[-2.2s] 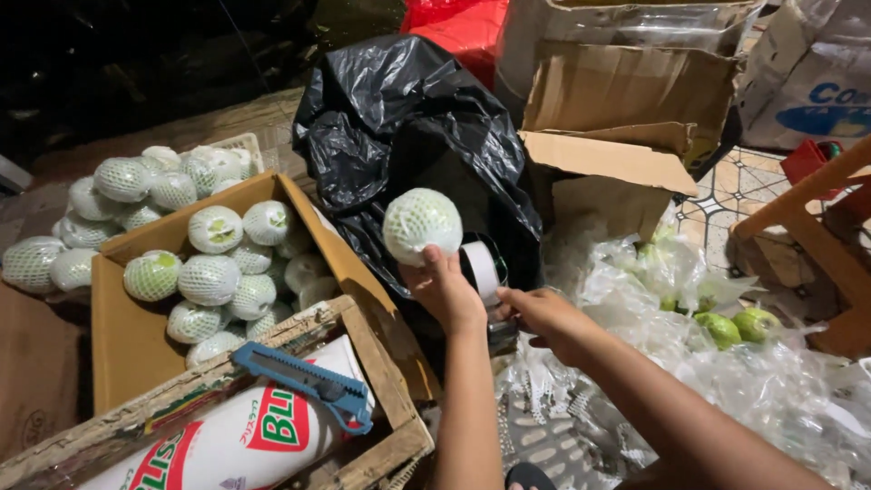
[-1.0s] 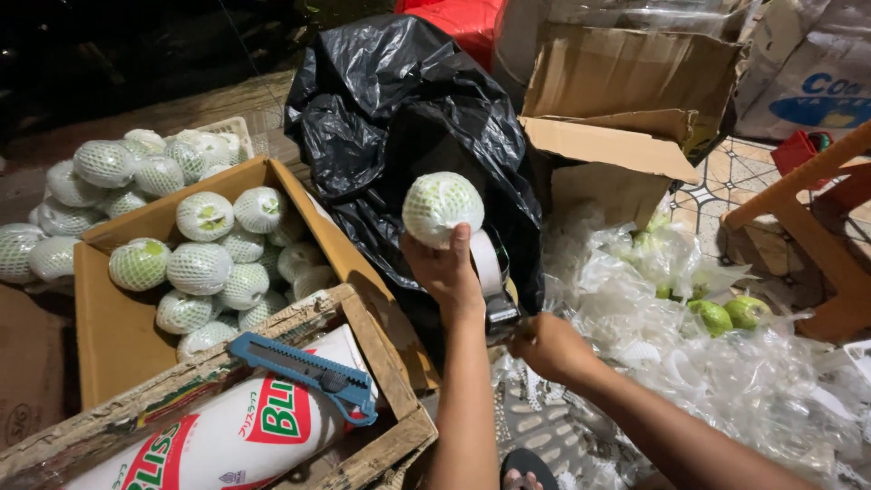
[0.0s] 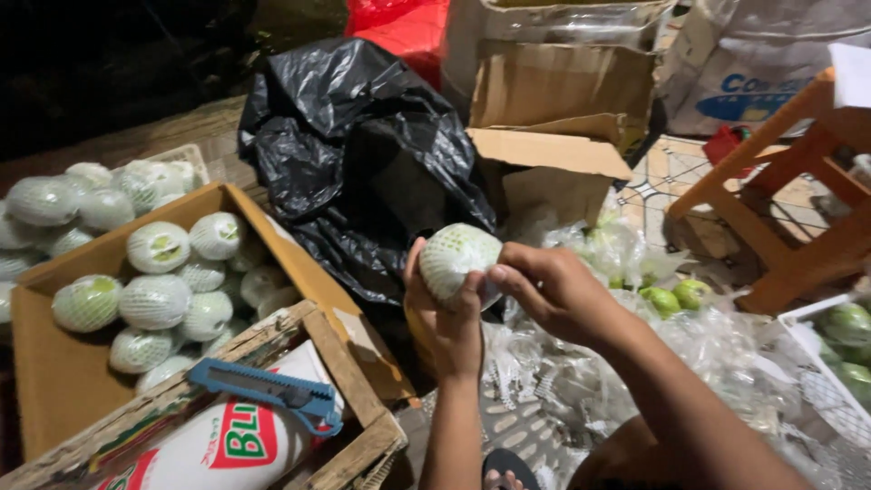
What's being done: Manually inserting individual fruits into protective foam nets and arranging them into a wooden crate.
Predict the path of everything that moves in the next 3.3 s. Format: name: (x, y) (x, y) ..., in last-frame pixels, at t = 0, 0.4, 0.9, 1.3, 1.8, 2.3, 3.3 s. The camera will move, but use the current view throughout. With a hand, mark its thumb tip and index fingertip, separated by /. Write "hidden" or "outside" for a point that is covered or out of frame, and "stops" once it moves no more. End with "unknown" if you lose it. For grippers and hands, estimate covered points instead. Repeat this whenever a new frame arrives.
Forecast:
guava in foam net and cling film: (460, 264) (461, 270) (462, 274) (462, 277) (470, 284) (483, 285) (446, 225)
left hand: (478, 274)/(419, 242) (479, 282)/(421, 248) (495, 295)/(425, 248) (474, 281)/(428, 249) (476, 296)/(437, 260) (473, 284)/(445, 246) (440, 281)/(343, 199)
right hand: (489, 268)/(500, 288) (497, 271)/(509, 293) (480, 284)/(499, 293) (487, 277)/(505, 309) (489, 309)/(524, 312) (527, 280)/(539, 313) (499, 226)/(495, 247)

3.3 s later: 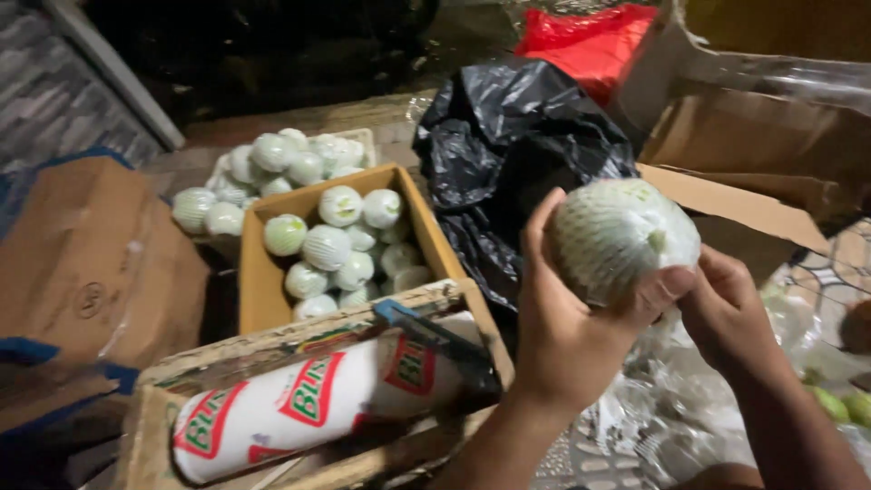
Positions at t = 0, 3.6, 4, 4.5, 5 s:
guava in foam net and cling film: (623, 242) (389, 253) stops
green guava in white foam net: hidden (331, 334) (298, 424) (365, 408) (410, 415)
left hand: (674, 277)/(556, 196) (267, 354)/(349, 289) (235, 474)/(317, 363) (349, 464)/(320, 359) outside/(324, 394)
right hand: (672, 258)/(655, 277) (495, 431)/(480, 400) outside/(348, 486) (389, 450)/(394, 354) (457, 412)/(442, 359)

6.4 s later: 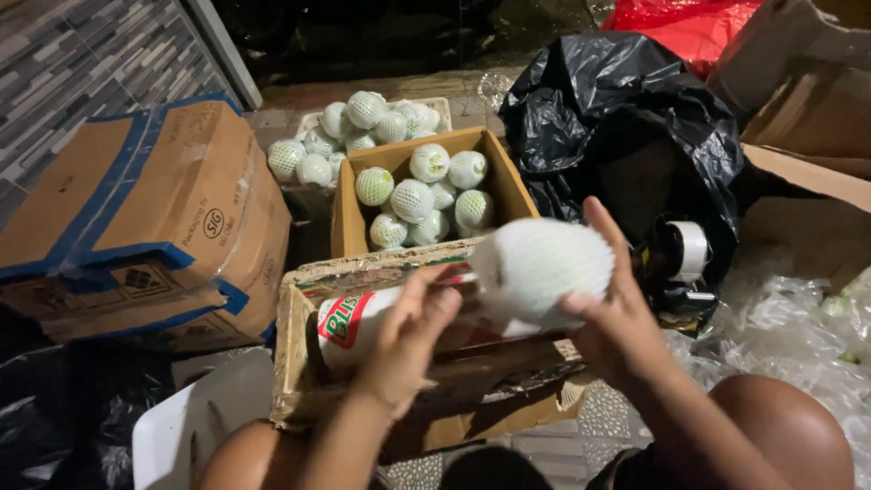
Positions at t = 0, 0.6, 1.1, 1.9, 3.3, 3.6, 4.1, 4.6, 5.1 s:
green guava in white foam net: (542, 272) (706, 214) (769, 221) (811, 226) (765, 231) (748, 234) (667, 252) (656, 255) (590, 313)
blue utility knife: (549, 266) (548, 270) (578, 244) (579, 261) (607, 251) (575, 233) stops
Bliss cling film roll: (449, 316) (449, 316) (449, 316) (449, 316) (449, 316) (449, 316) (474, 310) (477, 314) (456, 327)
left hand: (452, 297)/(458, 276) (484, 286)/(509, 266) (582, 259)/(596, 264) (574, 306)/(584, 278) (569, 251)/(586, 233) (537, 255)/(534, 278) (527, 253)/(548, 260) (530, 257)/(541, 266) (513, 257)/(519, 261)
right hand: (563, 307)/(586, 210) (760, 219)/(718, 181) (836, 225)/(785, 194) outside/(833, 197) (836, 233)/(781, 195) (815, 232)/(759, 199) (719, 256)/(658, 221) (701, 266)/(643, 225) (634, 317)/(589, 285)

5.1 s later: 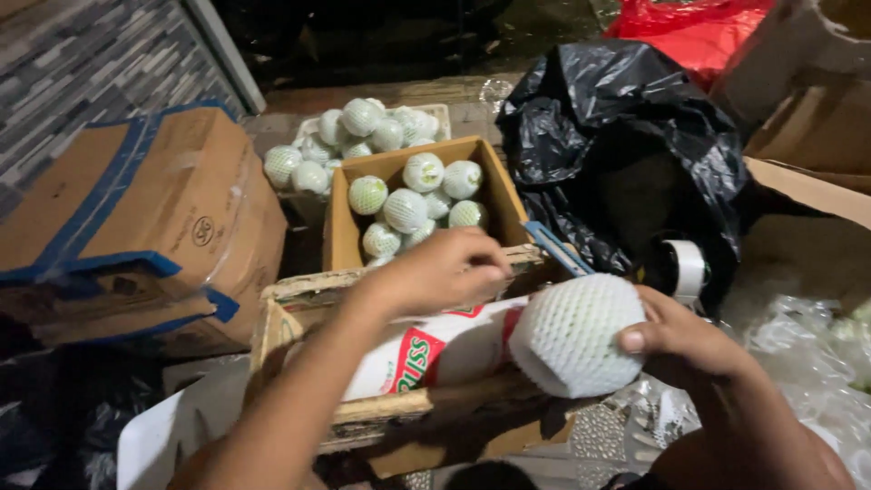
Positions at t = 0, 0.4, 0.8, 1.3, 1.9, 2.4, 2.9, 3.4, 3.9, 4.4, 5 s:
green guava in white foam net: (578, 335) (593, 319) (602, 311) (597, 323) (624, 304) (592, 302) (583, 277) (544, 280) (502, 362) (463, 345) (452, 310)
Bliss cling film roll: (429, 351) (416, 355) (409, 358) (410, 341) (425, 344) (420, 350) (421, 335) (417, 377) (384, 365) (364, 358) (335, 375)
left hand: (496, 276)/(504, 278) (349, 355)/(350, 337) (348, 327)/(371, 319) (328, 286)/(328, 284) (275, 273)/(276, 273) (399, 295)/(392, 266) (410, 267)/(404, 279) (483, 300)/(485, 297) (486, 256)/(497, 257) (470, 211)/(480, 215) (504, 347)/(479, 352)
right hand: (623, 342)/(579, 304) (646, 317)/(592, 293) (655, 304)/(604, 283) (654, 319)/(598, 296) (697, 300)/(599, 251) (664, 298)/(553, 254) (656, 270)/(546, 229) (613, 271)/(534, 241) (524, 360)/(509, 336) (483, 333)/(460, 327) (515, 303)/(487, 314)

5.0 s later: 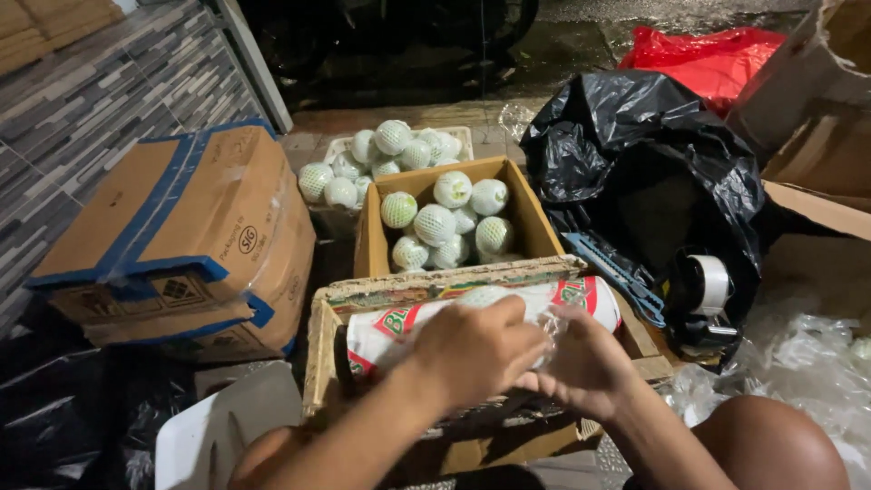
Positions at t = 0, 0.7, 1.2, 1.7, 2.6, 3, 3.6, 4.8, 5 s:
green guava in white foam net: (493, 310) (497, 337) (482, 339) (472, 320) (493, 316) (489, 293) (474, 297) (474, 284) (478, 282)
left hand: (544, 343)/(520, 348) (473, 446)/(492, 409) (482, 329)/(473, 332) (469, 325)/(467, 311) (453, 367)/(448, 381) (460, 371)/(447, 384) (473, 300)/(465, 276) (477, 261)/(453, 300) (471, 272)/(449, 290)
right hand: (549, 307)/(522, 317) (516, 323)/(496, 318) (503, 351)/(493, 324) (536, 374)/(523, 352) (516, 302)/(488, 294) (502, 302)/(476, 273) (498, 328)/(497, 300) (456, 294)/(481, 291) (477, 318)/(501, 312)

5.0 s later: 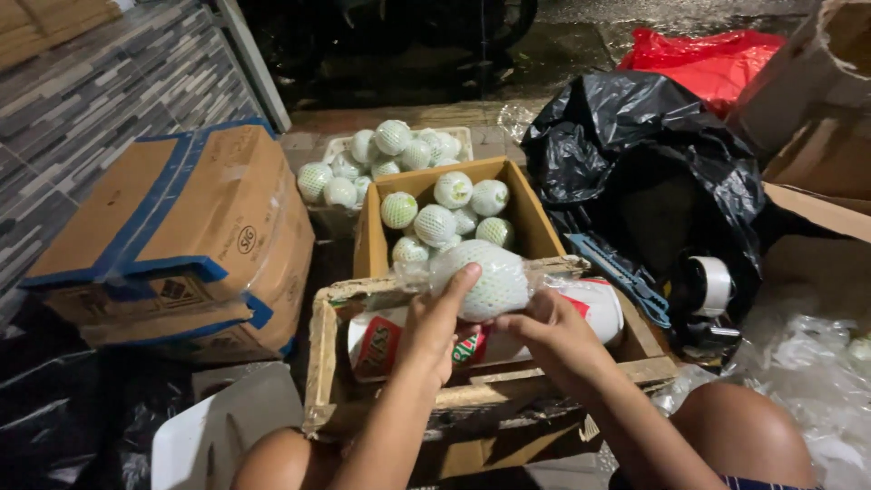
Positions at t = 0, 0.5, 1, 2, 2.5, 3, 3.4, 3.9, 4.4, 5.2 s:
green guava in white foam net: (480, 280) (473, 256) (474, 246) (466, 220) (450, 210) (517, 104) (519, 218) (522, 274) (611, 305) (571, 316)
blue utility knife: (619, 279) (619, 279) (649, 237) (449, 276) (648, 260) (649, 258) (627, 282) (621, 292) (624, 289) (631, 283)
left hand: (474, 270)/(450, 289) (465, 243)/(462, 254) (464, 224)/(472, 250) (453, 179)/(430, 231) (439, 173)/(438, 208) (496, 55)/(510, 99) (480, 185)/(495, 210) (528, 271)/(494, 255) (571, 349)/(548, 286) (624, 378)/(528, 280)
right hand: (479, 317)/(504, 311) (596, 297)/(589, 269) (680, 276)/(684, 281) (483, 289)/(471, 286) (709, 277)/(697, 258) (669, 270)/(663, 288) (643, 302)/(638, 290) (631, 300)/(639, 304) (643, 338)/(580, 298) (678, 351)/(617, 312)

